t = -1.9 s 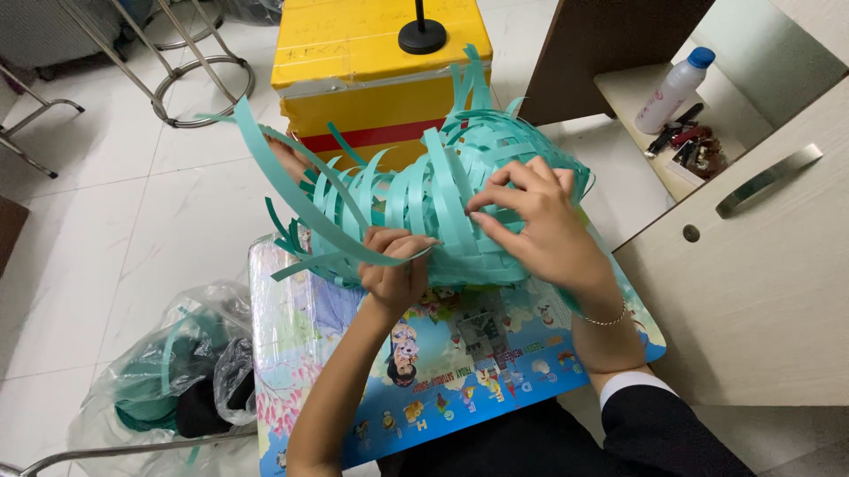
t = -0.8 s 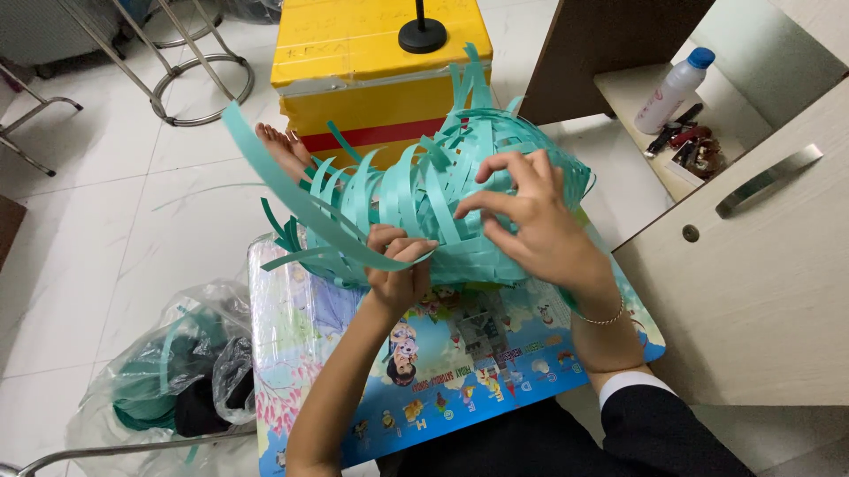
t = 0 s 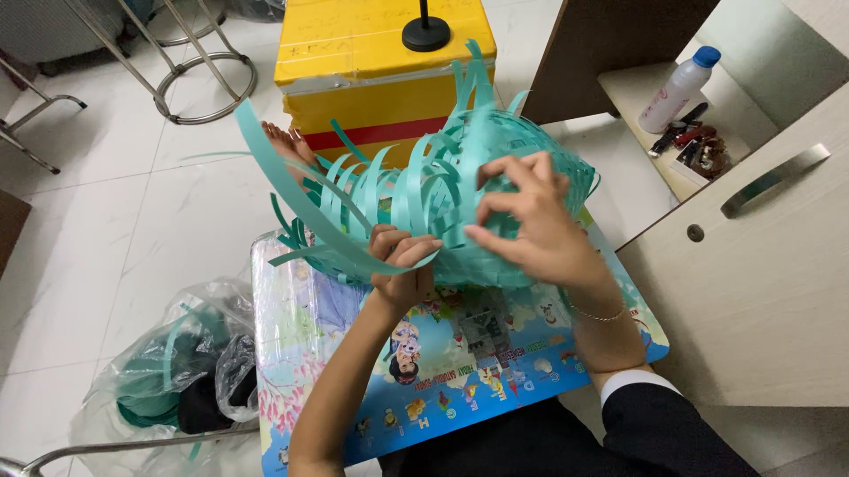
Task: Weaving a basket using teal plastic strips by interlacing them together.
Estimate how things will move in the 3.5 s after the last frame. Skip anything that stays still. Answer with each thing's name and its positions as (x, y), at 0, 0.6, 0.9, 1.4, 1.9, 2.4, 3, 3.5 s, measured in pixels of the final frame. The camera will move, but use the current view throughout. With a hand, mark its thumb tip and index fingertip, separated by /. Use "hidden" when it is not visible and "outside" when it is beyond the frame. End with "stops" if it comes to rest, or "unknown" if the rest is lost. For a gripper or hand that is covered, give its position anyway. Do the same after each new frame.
teal woven plastic-strip basket: (467, 205) (464, 207) (463, 208) (461, 210) (465, 208) (472, 208) (484, 212) (495, 214)
left hand: (430, 246)/(448, 239) (438, 236)/(452, 229) (457, 241)/(461, 235) (457, 241)/(459, 235) (470, 237)/(472, 230) (473, 241)/(477, 233) (480, 242)/(477, 231) (488, 243)/(482, 245)
right hand: (463, 228)/(485, 231) (479, 222)/(502, 217) (478, 225)/(499, 218) (500, 222)/(518, 220) (489, 214)/(511, 211) (503, 198)/(511, 196) (574, 281)/(567, 286) (722, 469)/(699, 466)

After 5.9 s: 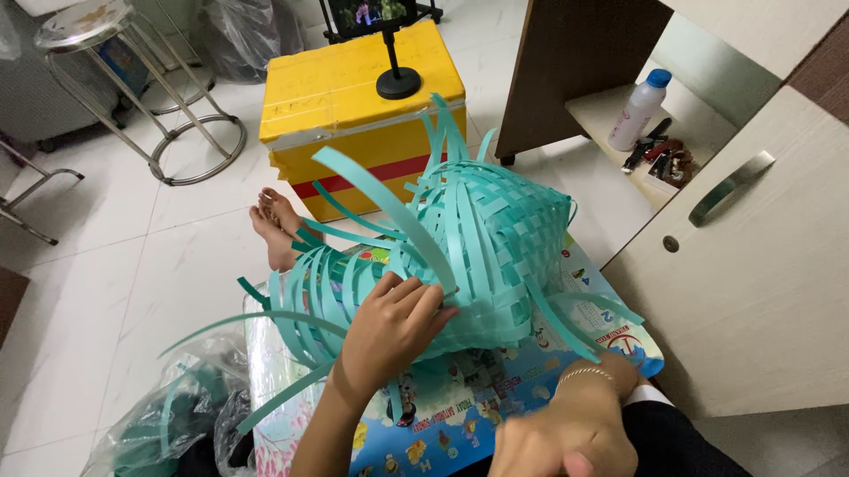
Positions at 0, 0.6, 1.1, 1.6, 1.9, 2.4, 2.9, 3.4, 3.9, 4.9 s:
teal woven plastic-strip basket: (464, 265) (466, 264) (463, 265) (463, 263) (464, 255) (449, 250) stops
left hand: (455, 304)/(433, 305) (454, 299)/(434, 304) (453, 305)/(433, 306) (454, 304)/(432, 305) (434, 279)/(413, 268) (420, 283)/(412, 272) (412, 318)/(420, 309) (406, 316)/(418, 301) (413, 326)/(420, 319) (404, 338)/(421, 329)
right hand: (573, 461)/outside (620, 196)/(491, 192) (605, 333)/(511, 436) (642, 400)/(555, 476) (657, 239)/(525, 203) (633, 261)/(495, 208) (525, 265)/(405, 242) (500, 268)/(395, 240) (514, 267)/(398, 245) (505, 252)/(397, 243)

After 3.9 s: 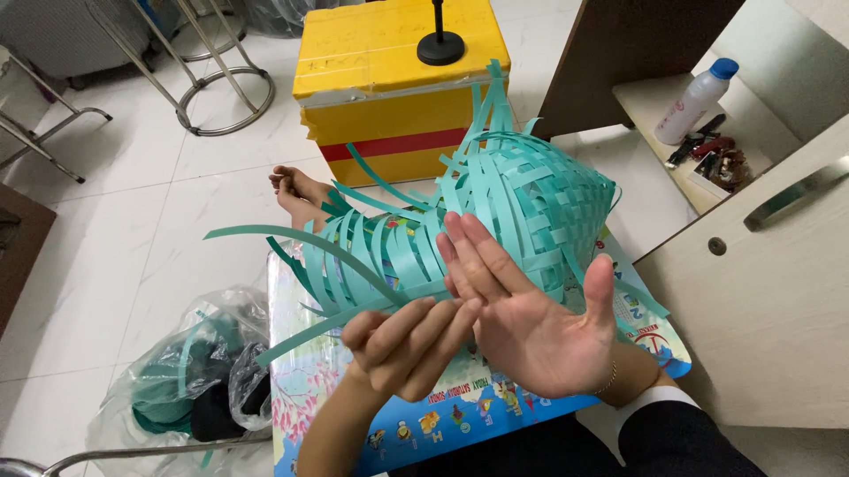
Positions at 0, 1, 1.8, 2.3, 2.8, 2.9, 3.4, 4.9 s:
teal woven plastic-strip basket: (497, 228) (497, 228) (491, 245) (485, 238) (479, 235) (478, 234) (480, 233) (488, 227)
left hand: (464, 309)/(475, 302) (454, 320)/(472, 312) (434, 286)/(424, 277) (449, 282)/(440, 264) (447, 274)/(444, 256) (448, 273)/(443, 253) (420, 270)/(440, 246) (453, 267)/(438, 247)
right hand: (602, 259)/(462, 219) (585, 241)/(457, 218) (516, 258)/(515, 237) (466, 266)/(481, 252) (464, 277)/(447, 255) (462, 285)/(440, 264) (470, 268)/(437, 266) (452, 263)/(442, 250)

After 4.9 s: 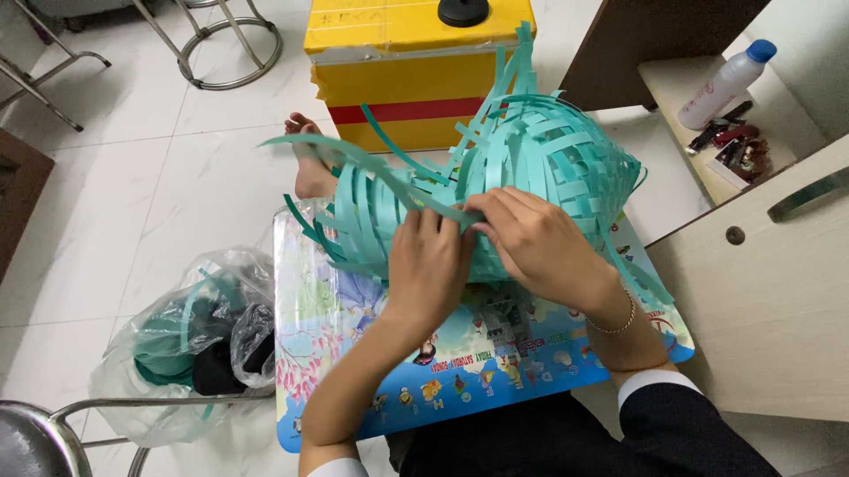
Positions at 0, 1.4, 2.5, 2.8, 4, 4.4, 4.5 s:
teal woven plastic-strip basket: (511, 189) (527, 190) (511, 191) (510, 194) (505, 191) (511, 205) (506, 213)
left hand: (472, 229)/(458, 207) (478, 227)/(490, 233) (470, 217)/(474, 214) (470, 218)/(475, 216) (491, 216)/(486, 205) (508, 269)/(482, 258) (515, 289)/(488, 261)
right hand: (475, 222)/(465, 208) (501, 221)/(495, 215) (525, 224)/(508, 213) (485, 244)/(472, 215) (519, 227)/(522, 189) (532, 281)/(539, 223) (537, 294)/(544, 233)

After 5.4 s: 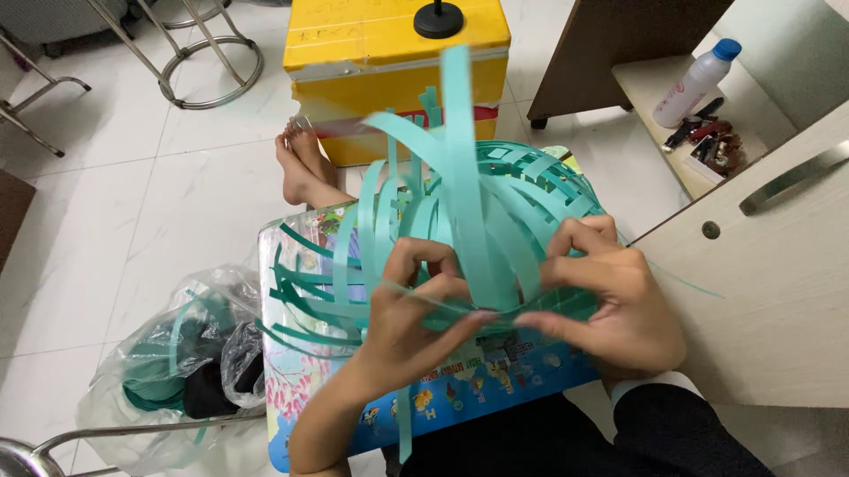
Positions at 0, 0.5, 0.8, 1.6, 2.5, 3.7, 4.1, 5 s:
teal woven plastic-strip basket: (471, 238) (478, 240) (486, 233) (481, 232) (490, 233) (520, 219) (520, 222) (504, 210)
left hand: (487, 316)/(479, 295) (475, 303)/(472, 286) (475, 299)/(476, 291) (473, 259)/(474, 247) (466, 264)/(454, 249) (476, 225)/(467, 201) (481, 248)/(474, 234) (469, 214)/(472, 211)
right hand: (519, 326)/(531, 304) (514, 266)/(537, 259) (513, 246)/(537, 238) (507, 244)/(525, 209) (475, 267)/(462, 236) (495, 218)/(502, 190) (493, 219)/(516, 206) (483, 198)/(513, 193)

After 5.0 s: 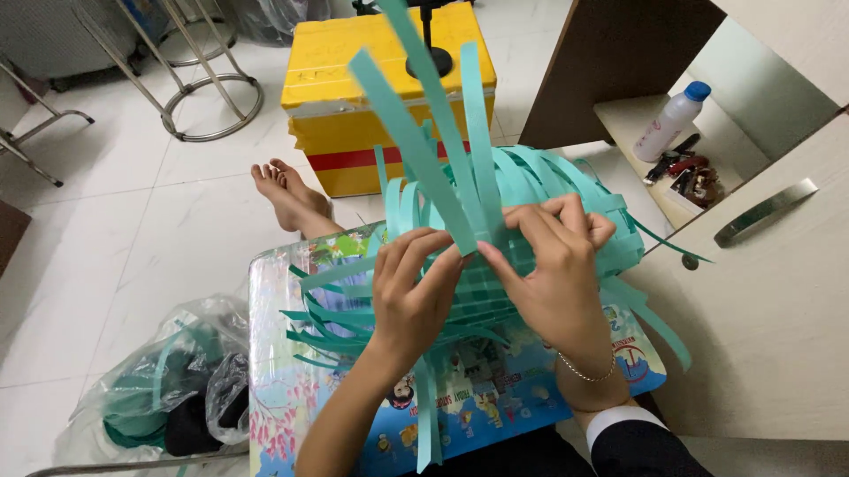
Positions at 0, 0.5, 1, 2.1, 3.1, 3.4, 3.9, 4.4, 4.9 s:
teal woven plastic-strip basket: (497, 245) (485, 241) (477, 243) (494, 242) (497, 237) (489, 238) stops
left hand: (464, 248)/(467, 245) (462, 265)/(458, 252) (440, 267)/(444, 246) (449, 260)/(451, 246) (468, 267)/(449, 255) (461, 266)/(451, 253) (458, 266)/(448, 254) (464, 268)/(451, 255) (447, 266)/(432, 282)
right hand: (478, 233)/(505, 229) (480, 267)/(500, 187) (460, 279)/(484, 212) (480, 261)/(507, 213) (478, 246)/(504, 214) (478, 251)/(493, 212) (480, 255)/(493, 220) (478, 246)/(497, 225) (468, 223)/(495, 223)

